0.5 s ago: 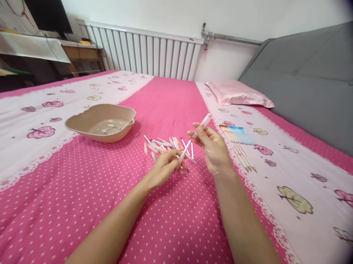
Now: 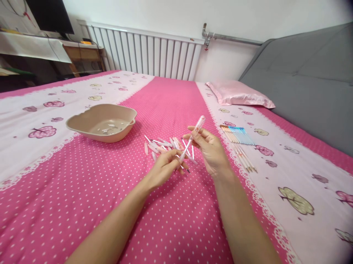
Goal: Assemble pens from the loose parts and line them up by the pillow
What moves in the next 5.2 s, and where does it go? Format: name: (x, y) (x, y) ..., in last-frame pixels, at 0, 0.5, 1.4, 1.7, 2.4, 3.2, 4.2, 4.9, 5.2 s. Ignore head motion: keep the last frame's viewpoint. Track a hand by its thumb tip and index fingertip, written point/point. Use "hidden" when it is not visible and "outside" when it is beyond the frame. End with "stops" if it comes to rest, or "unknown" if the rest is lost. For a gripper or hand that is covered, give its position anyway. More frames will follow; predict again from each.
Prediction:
pink pen barrel: (197, 128) (191, 130) (187, 132) stops
left hand: (183, 161)/(186, 163) (181, 160)/(185, 159) (179, 159)/(185, 158) (181, 157)/(185, 154) (185, 156)/(190, 159) (185, 155)/(187, 154) (185, 157)/(189, 159) (189, 160)/(191, 157) (190, 162)/(188, 156)
right hand: (192, 130)/(189, 128) (185, 135)/(182, 132) (181, 138)/(178, 135) (181, 139)/(178, 135) (183, 140)/(178, 133) (183, 139)/(180, 137) (183, 141)/(182, 131) (182, 143)/(187, 140) (181, 143)/(189, 139)

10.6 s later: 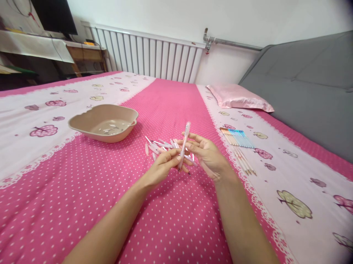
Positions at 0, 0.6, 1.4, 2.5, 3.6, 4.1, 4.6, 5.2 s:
left hand: (186, 157)/(191, 158) (189, 160)/(190, 155) (188, 157)/(192, 158) (186, 157)/(191, 158) (184, 157)/(191, 159) (187, 158)/(189, 161) (187, 159)/(184, 159) (188, 161)/(179, 158)
right hand: (184, 143)/(184, 135) (183, 145)/(186, 136) (184, 144)/(186, 135) (183, 144)/(183, 134) (182, 146)/(178, 136) (179, 146)/(179, 137) (178, 149)/(178, 140) (174, 147)/(175, 142)

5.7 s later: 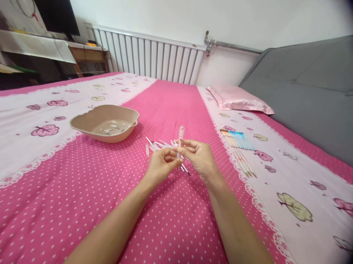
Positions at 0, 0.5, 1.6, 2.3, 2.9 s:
pink pen barrel: (181, 136) (181, 136) (157, 128) (161, 129) (186, 125)
pink pen grip with refill: (179, 155) (178, 156) (167, 148) (169, 148) (187, 143)
left hand: (188, 162)/(179, 158) (184, 156)/(182, 157) (169, 142)/(170, 143) (172, 143)/(174, 142) (177, 152)/(179, 151)
right hand: (175, 148)/(177, 143) (174, 148)/(177, 142) (170, 155)/(173, 147) (168, 154)/(168, 152) (185, 144)/(186, 143)

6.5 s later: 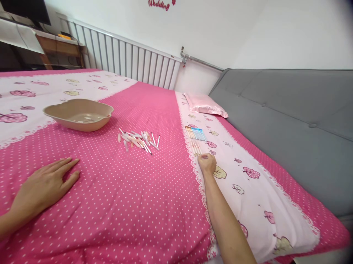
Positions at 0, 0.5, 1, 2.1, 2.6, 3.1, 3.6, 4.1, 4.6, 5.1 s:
right hand: (201, 156)/(202, 156) (201, 157)/(201, 157) (202, 156)/(202, 156) (203, 154)/(205, 156) (204, 153)/(205, 156) (206, 154)/(208, 155) (206, 155)/(207, 156) (193, 146)/(195, 142) (161, 140)/(163, 136) (163, 143)/(165, 141)

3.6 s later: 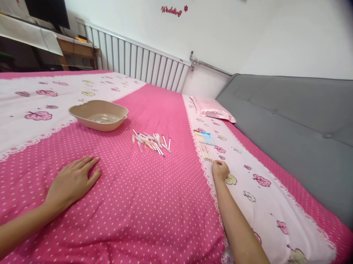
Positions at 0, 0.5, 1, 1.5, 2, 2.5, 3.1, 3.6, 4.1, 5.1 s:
translucent pink pen grip: (133, 139) (133, 139) (133, 139) (134, 140) (134, 141) (134, 142) (134, 138) (137, 135) (150, 137) (155, 140)
white pen refill: (169, 144) (169, 144) (169, 144) (169, 144) (169, 144) (169, 144) (170, 145) (169, 144) (172, 140) (177, 129)
left hand: (100, 170)/(97, 158) (99, 171)/(97, 159) (103, 166)/(99, 160) (149, 126)/(148, 122) (132, 140)/(138, 140) (134, 138)/(132, 139) (136, 139)/(134, 143) (137, 131)/(139, 129) (156, 138)/(154, 138) (158, 143)/(159, 143)
right hand: (216, 158)/(217, 160) (204, 149)/(206, 146) (173, 142)/(175, 138) (175, 145)/(177, 143) (174, 144)/(174, 142) (171, 145)/(169, 142) (173, 147)/(168, 145) (173, 149)/(168, 147) (176, 145)/(171, 142) (181, 129)/(179, 129)

